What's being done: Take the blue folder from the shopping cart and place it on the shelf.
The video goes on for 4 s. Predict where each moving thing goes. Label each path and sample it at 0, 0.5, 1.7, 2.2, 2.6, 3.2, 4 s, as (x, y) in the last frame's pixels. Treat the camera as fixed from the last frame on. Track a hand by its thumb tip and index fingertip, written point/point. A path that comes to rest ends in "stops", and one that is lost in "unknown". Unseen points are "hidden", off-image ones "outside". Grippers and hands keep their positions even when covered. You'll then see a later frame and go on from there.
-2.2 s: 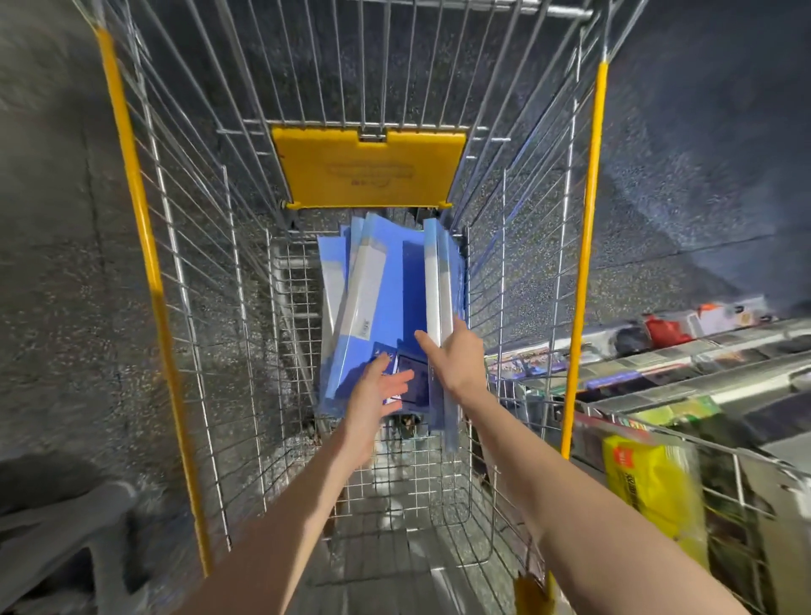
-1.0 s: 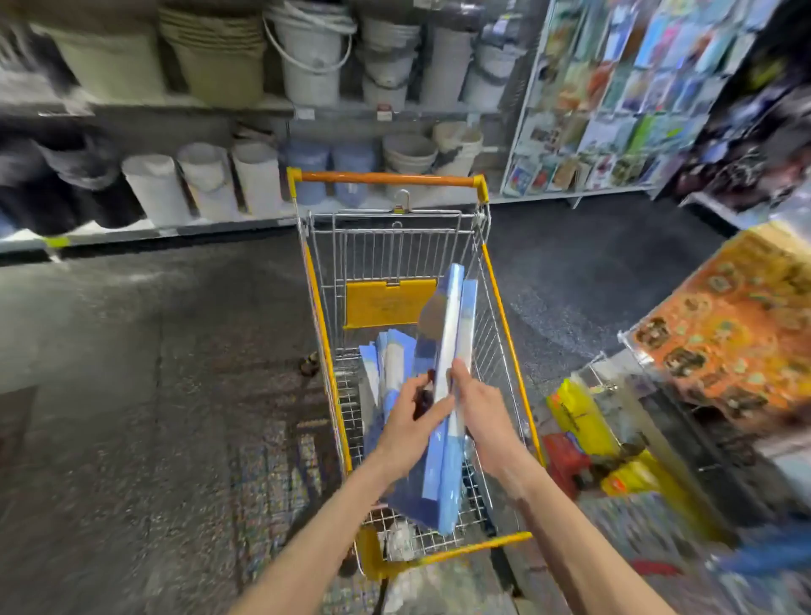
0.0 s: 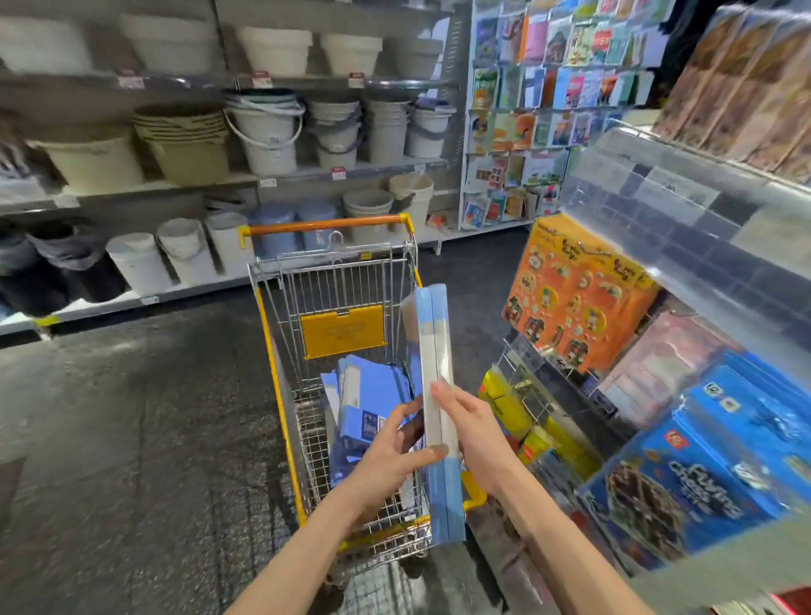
pair of blue folders: (435, 408) (464, 364) hidden hidden hidden hidden hidden
left hand: (449, 449)/(430, 399) (427, 363)/(422, 351) unknown
right hand: (430, 385)/(414, 393) (484, 343)/(485, 337) unknown

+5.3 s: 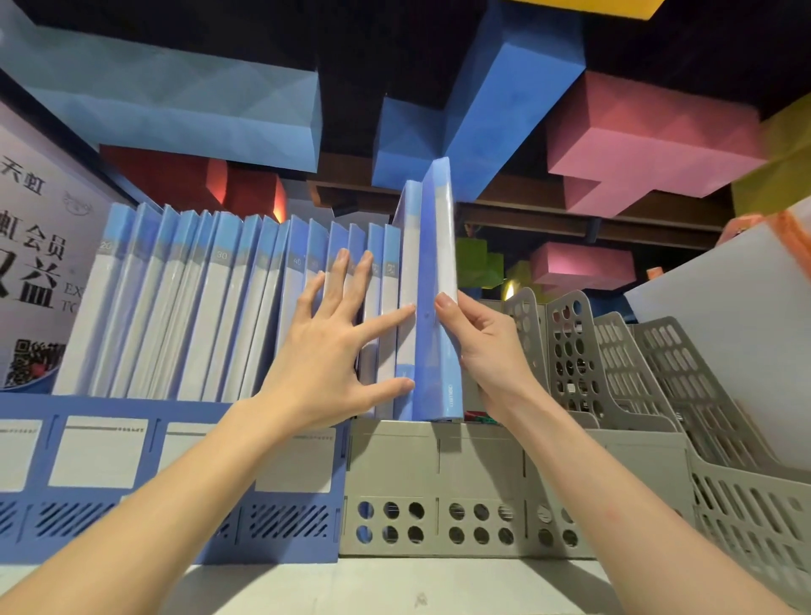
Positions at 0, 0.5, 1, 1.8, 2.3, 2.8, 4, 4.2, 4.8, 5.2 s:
pair of blue folders: (427, 298) (429, 285) (417, 304) (410, 325) (416, 317) (416, 317) hidden hidden hidden hidden
left hand: (416, 376)/(413, 297) (413, 375)/(406, 288) (413, 376)/(403, 287) (407, 370)/(398, 287) (400, 374)/(383, 288) (257, 472)/(270, 421) unknown
right hand: (439, 298)/(425, 289) (436, 305)/(426, 284) (417, 330)/(421, 318) (429, 312)/(423, 313) (421, 336)/(417, 323) (397, 435)/(378, 450) unknown

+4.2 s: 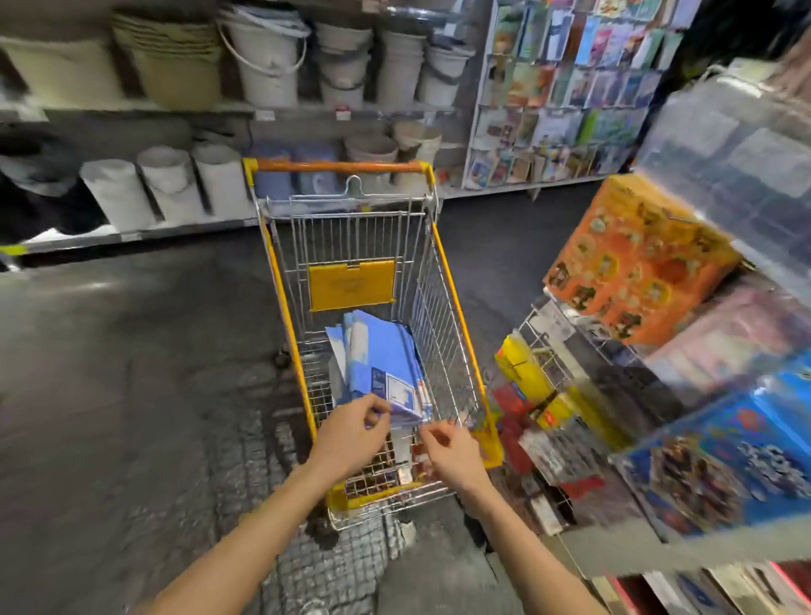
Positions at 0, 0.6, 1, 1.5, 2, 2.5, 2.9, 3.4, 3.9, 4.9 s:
pair of blue folders: (381, 363) (381, 363) (381, 363) (387, 355) (390, 357) (386, 361) (395, 356) (386, 368) (379, 387) (402, 400)
left hand: (388, 413)/(395, 413) (368, 357)/(361, 354) (363, 369)/(349, 371) (382, 356)/(388, 363) (378, 341)/(369, 345) (364, 344)/(350, 347) (387, 329)/(386, 341) (392, 343)/(373, 346) (388, 355)/(376, 353) (390, 452)/(387, 412)
right hand: (421, 430)/(418, 449) (406, 371)/(404, 379) (406, 360)/(404, 367) (389, 338)/(400, 344) (401, 346)/(406, 343) (405, 345)/(412, 346) (403, 347)/(409, 348) (413, 351)/(406, 358) (381, 330)/(387, 340) (404, 350)/(383, 352)

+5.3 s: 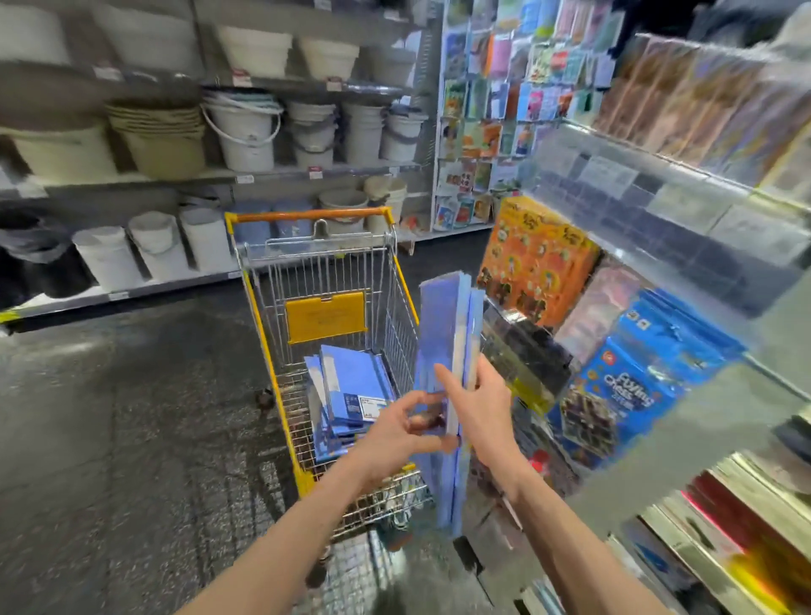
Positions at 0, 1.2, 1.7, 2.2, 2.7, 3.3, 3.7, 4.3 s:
pair of blue folders: (449, 396) outside hidden hidden hidden hidden hidden hidden
left hand: (454, 450)/(448, 410) outside unknown
right hand: (438, 368)/(450, 377) outside unknown

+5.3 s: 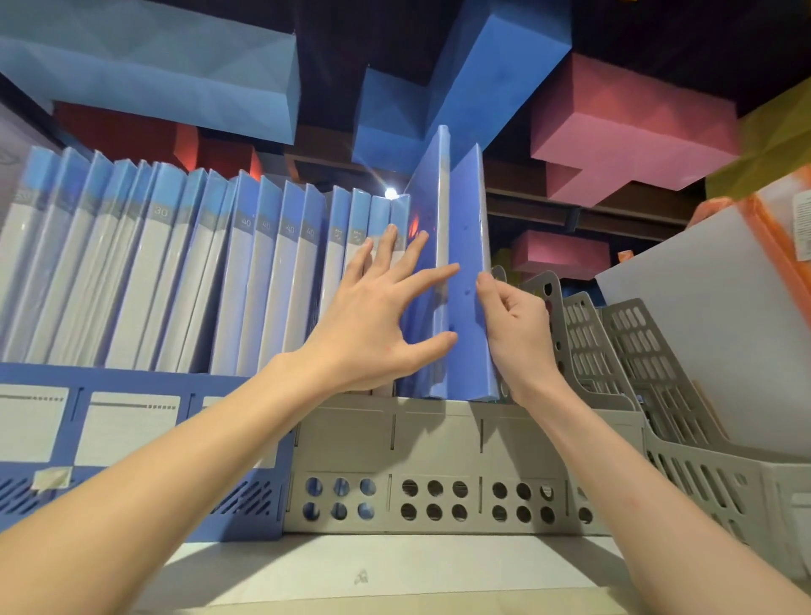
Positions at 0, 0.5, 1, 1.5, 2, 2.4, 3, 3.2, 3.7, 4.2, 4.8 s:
pair of blue folders: (450, 279) (445, 268) (427, 276) (419, 284) (435, 297) (435, 297) hidden hidden hidden hidden hidden
left hand: (459, 333)/(461, 260) (444, 324)/(448, 278) (422, 325)/(423, 260) (415, 327)/(415, 256) (414, 349)/(416, 278) (332, 489)/(317, 390) unknown
right hand: (481, 271)/(499, 321) (462, 276)/(458, 313) (437, 303)/(433, 278) (420, 328)/(421, 302) (424, 383)/(418, 369) (412, 448)/(391, 487) unknown

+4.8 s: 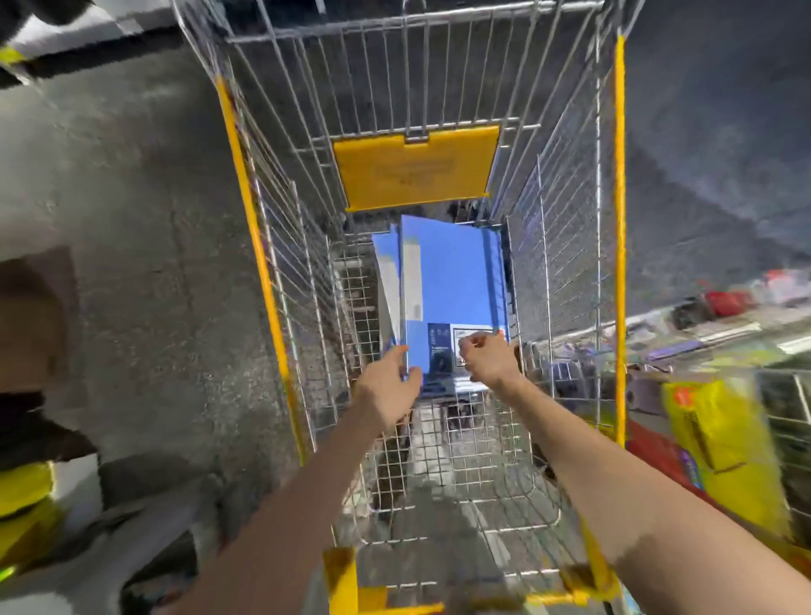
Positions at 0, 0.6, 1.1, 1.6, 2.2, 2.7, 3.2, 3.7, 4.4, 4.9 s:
pair of blue folders: (450, 298) (450, 298) (453, 281) (457, 291) (455, 286) (492, 277) (497, 284) (495, 363) hidden hidden
left hand: (415, 368)/(406, 346) (439, 348)/(429, 349) (446, 329)/(444, 314) (440, 324)/(418, 317) (421, 286)/(423, 305) (448, 309)/(478, 329) (419, 293)/(437, 306) (333, 311)/(350, 310) unknown
right hand: (460, 342)/(457, 354) (457, 318)/(453, 331) (445, 282)/(466, 279) (463, 286)/(469, 288) (466, 284)/(471, 284) (475, 276)/(502, 268) (485, 288)/(501, 283) outside unknown

